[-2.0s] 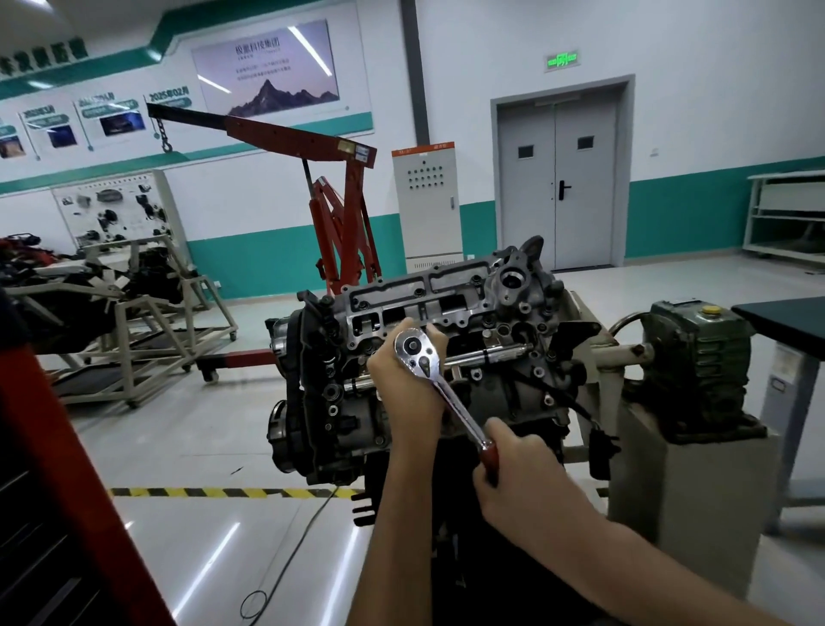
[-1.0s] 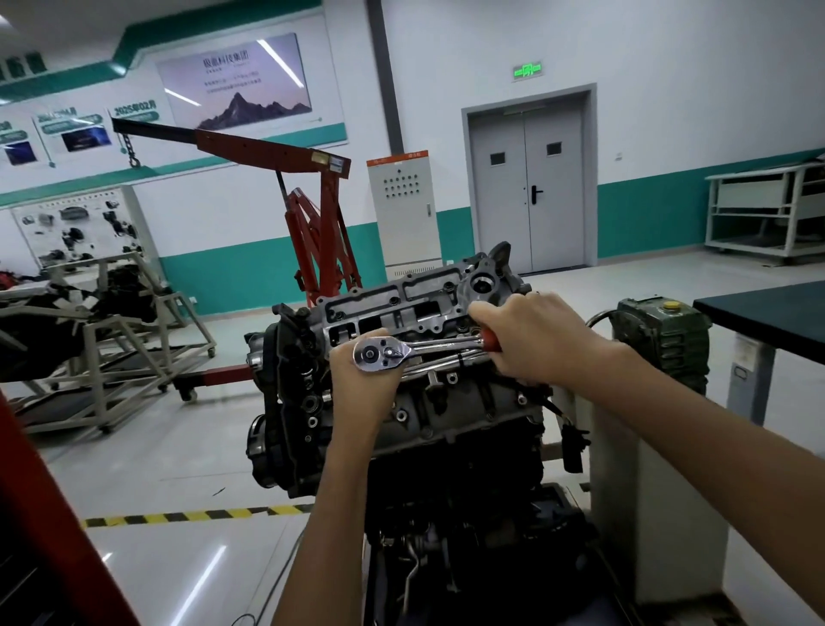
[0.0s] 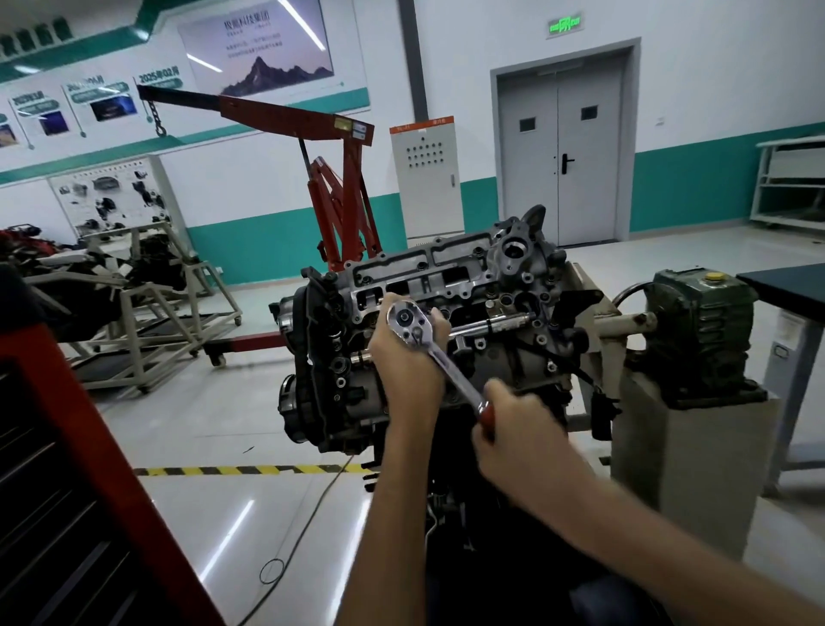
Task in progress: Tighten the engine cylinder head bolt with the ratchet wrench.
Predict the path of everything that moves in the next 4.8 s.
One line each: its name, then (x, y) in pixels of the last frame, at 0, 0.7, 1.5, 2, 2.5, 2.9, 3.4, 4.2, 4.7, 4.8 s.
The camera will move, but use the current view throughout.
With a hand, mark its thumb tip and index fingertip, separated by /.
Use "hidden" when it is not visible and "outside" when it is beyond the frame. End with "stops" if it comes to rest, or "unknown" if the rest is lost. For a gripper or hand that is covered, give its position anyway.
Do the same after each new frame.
chrome ratchet wrench with red handle: (455, 374) (460, 365) (461, 394) (491, 347) (499, 360) (493, 385) (509, 331) (486, 338) (463, 382) (484, 329)
left hand: (429, 311)/(420, 320) (422, 326)/(416, 334) (440, 323)/(430, 340) (442, 323)/(432, 349) (454, 318)/(455, 340) (473, 335)/(456, 315) (455, 324)/(444, 347) (437, 324)/(439, 342) (424, 303)/(421, 346) (435, 303)/(427, 343)
right hand: (469, 417)/(484, 408) (482, 410)/(489, 404) (476, 441)/(489, 443) (538, 353)/(537, 345) (536, 374)/(539, 370) (508, 435)/(508, 434) (554, 332)/(553, 324) (536, 334)/(537, 326) (499, 400)/(505, 395) (531, 328)/(528, 324)

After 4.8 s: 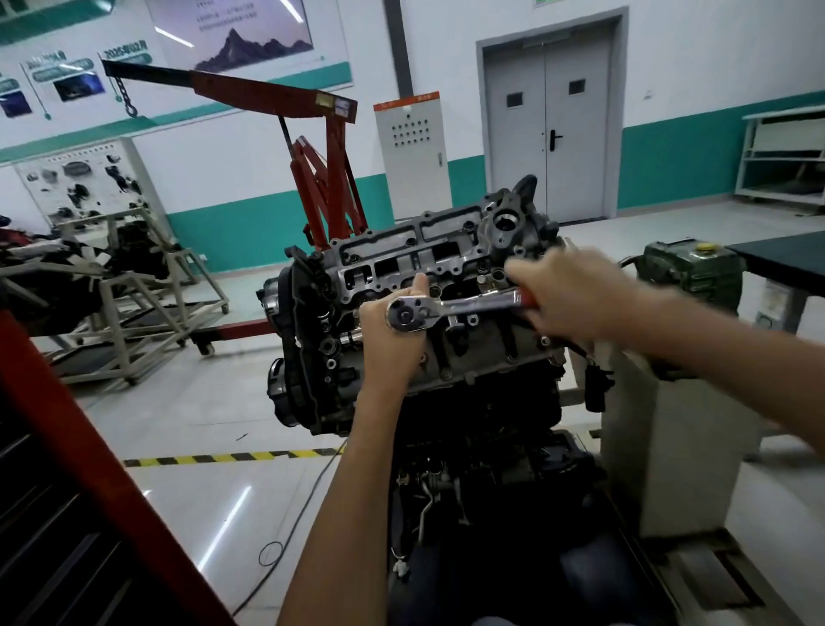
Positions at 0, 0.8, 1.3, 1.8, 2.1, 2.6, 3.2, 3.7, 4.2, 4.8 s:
chrome ratchet wrench with red handle: (477, 303) (484, 298) (444, 375) (458, 364) (451, 353) (456, 377) (455, 364) (487, 299) (468, 352) (451, 377)
left hand: (425, 278)/(418, 319) (429, 281)/(423, 326) (415, 280)/(422, 309) (420, 285)/(417, 321) (406, 281)/(402, 328) (437, 279)/(432, 316) (425, 297)/(417, 322) (430, 301)/(419, 321) (433, 303)/(431, 326) (443, 293)/(432, 314)
right hand: (525, 300)/(522, 297) (532, 290)/(531, 281) (464, 413)/(477, 408) (485, 393)/(495, 392) (492, 356)/(499, 346) (464, 421)/(481, 423) (476, 400)/(487, 389) (532, 300)/(534, 287) (500, 384)/(508, 373) (458, 427)/(476, 420)

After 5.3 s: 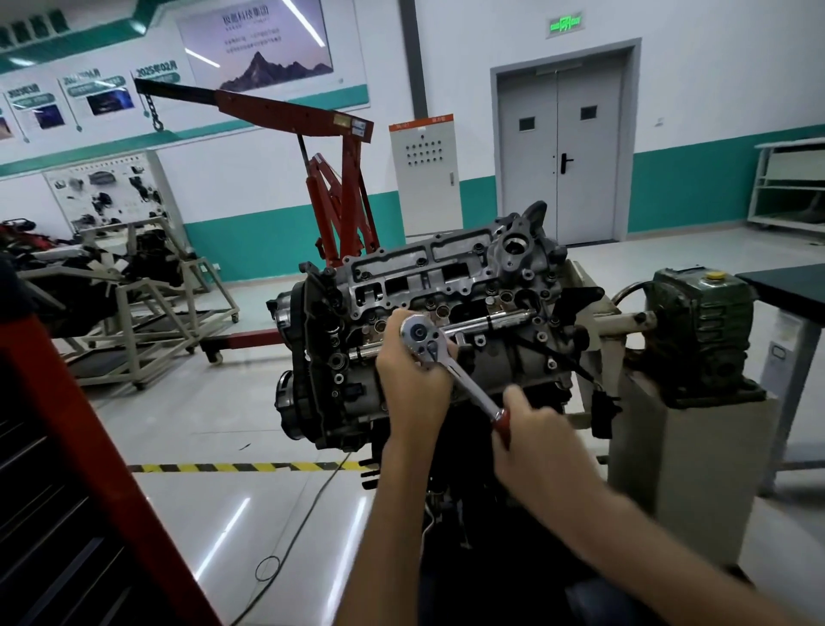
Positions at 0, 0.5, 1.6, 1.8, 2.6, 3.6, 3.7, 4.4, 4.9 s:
chrome ratchet wrench with red handle: (468, 385) (491, 332) (462, 394) (491, 353) (498, 327) (466, 393) (455, 397) (457, 397) (483, 345)
left hand: (441, 336)/(435, 338) (430, 329)/(422, 347) (458, 318)/(450, 328) (448, 325)/(443, 343) (439, 326)/(428, 346) (448, 322)/(438, 334) (445, 316)/(437, 332) (439, 293)/(437, 338) (429, 296)/(424, 343)
right hand: (483, 427)/(496, 417) (549, 328)/(547, 316) (471, 446)/(485, 444) (533, 366)/(535, 350) (545, 334)/(545, 319) (475, 441)/(487, 442) (463, 450)/(475, 453) (463, 446)/(479, 452) (529, 355)/(533, 352)

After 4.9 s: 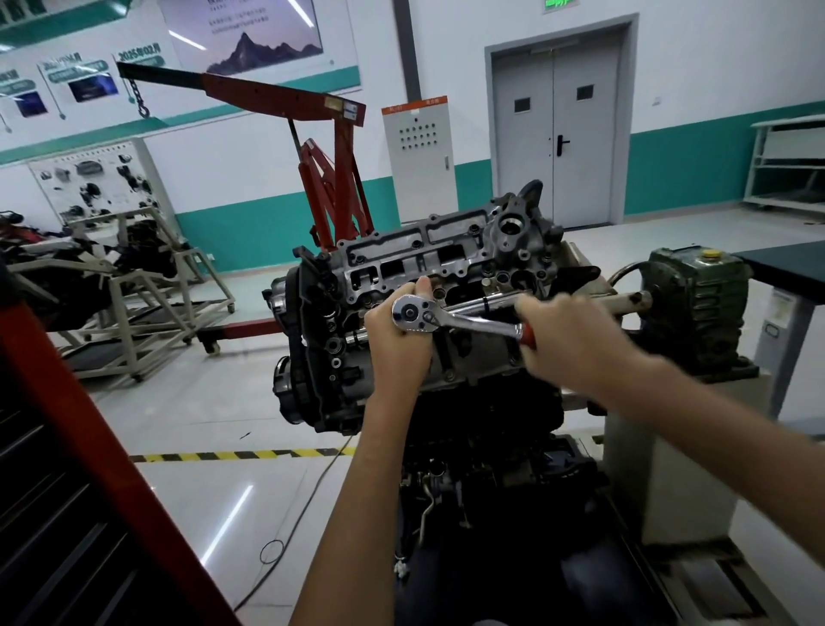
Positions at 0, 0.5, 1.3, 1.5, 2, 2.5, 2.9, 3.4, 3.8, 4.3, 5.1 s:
chrome ratchet wrench with red handle: (480, 325) (477, 314) (483, 305) (468, 358) (483, 317) (460, 355) (469, 356) (490, 302) (453, 374) (470, 354) (457, 375)
right hand: (526, 334)/(530, 330) (525, 313)/(528, 305) (532, 311)/(532, 300) (488, 400)/(498, 399) (529, 316)/(532, 309) (498, 367)/(501, 362) (488, 394)/(496, 392) (539, 290)/(539, 284) (465, 422)/(481, 426) (493, 390)/(502, 385) (469, 425)/(483, 427)

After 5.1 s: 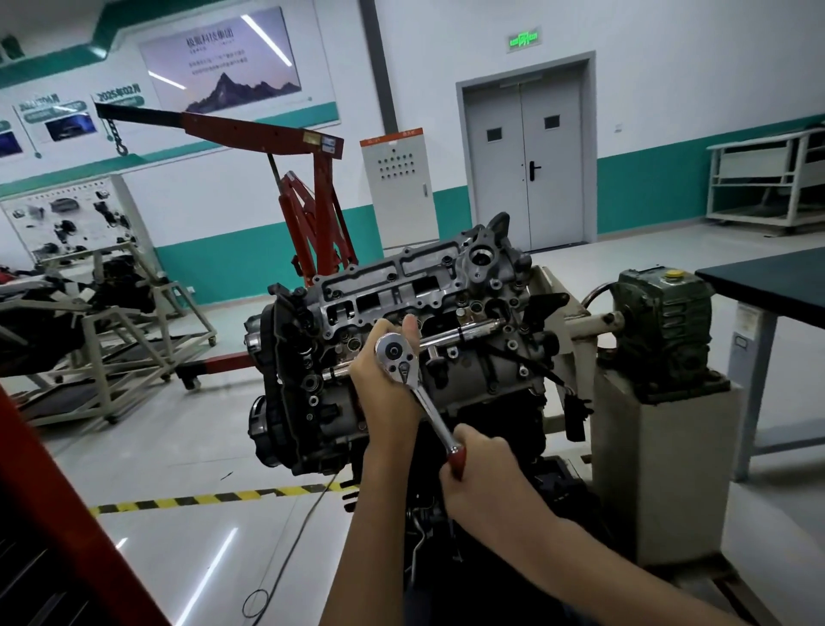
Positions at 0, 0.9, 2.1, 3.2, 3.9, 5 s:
chrome ratchet wrench with red handle: (431, 410) (448, 383) (428, 422) (456, 343) (455, 349) (430, 415)
left hand: (407, 317)/(398, 359) (399, 324)/(387, 371) (407, 335)/(396, 367) (406, 343)/(405, 358) (409, 345)/(408, 362) (411, 336)/(397, 361)
right hand: (446, 460)/(459, 462) (489, 393)/(490, 387) (447, 466)/(458, 467) (503, 344)/(502, 336) (505, 343)/(503, 336) (450, 450)/(464, 453)

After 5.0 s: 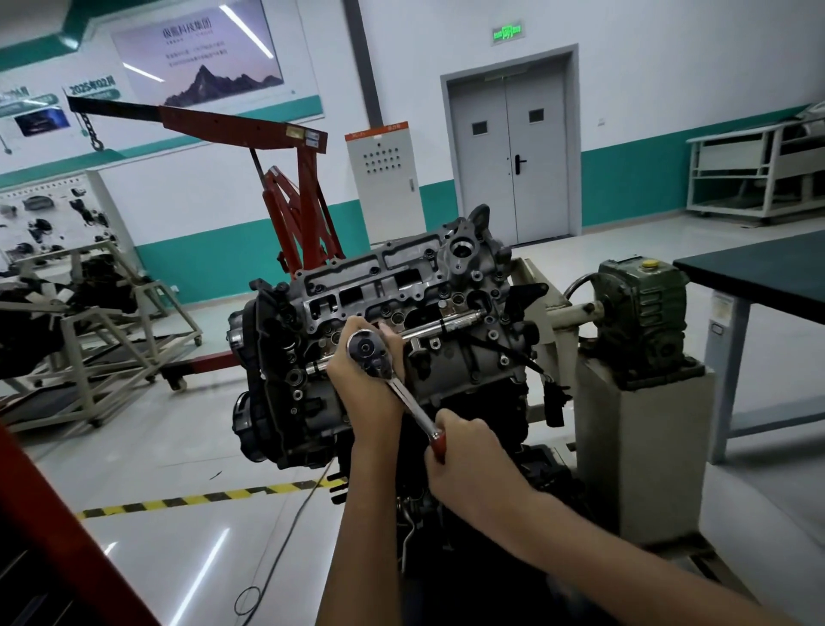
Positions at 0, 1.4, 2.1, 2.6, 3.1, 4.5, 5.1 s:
chrome ratchet wrench with red handle: (411, 404) (393, 406) (419, 398) (421, 391) (442, 323) (432, 353) (417, 400)
left hand: (392, 327)/(378, 351) (372, 335)/(358, 359) (393, 324)/(386, 337) (397, 313)/(393, 343) (393, 303)/(385, 352) (384, 311)/(376, 355) (380, 310)/(379, 349)
right hand: (432, 437)/(445, 440) (423, 435)/(431, 431) (435, 437)/(447, 439) (435, 436)/(448, 439) (487, 308)/(487, 300) (479, 355)/(480, 350) (436, 438)/(448, 434)

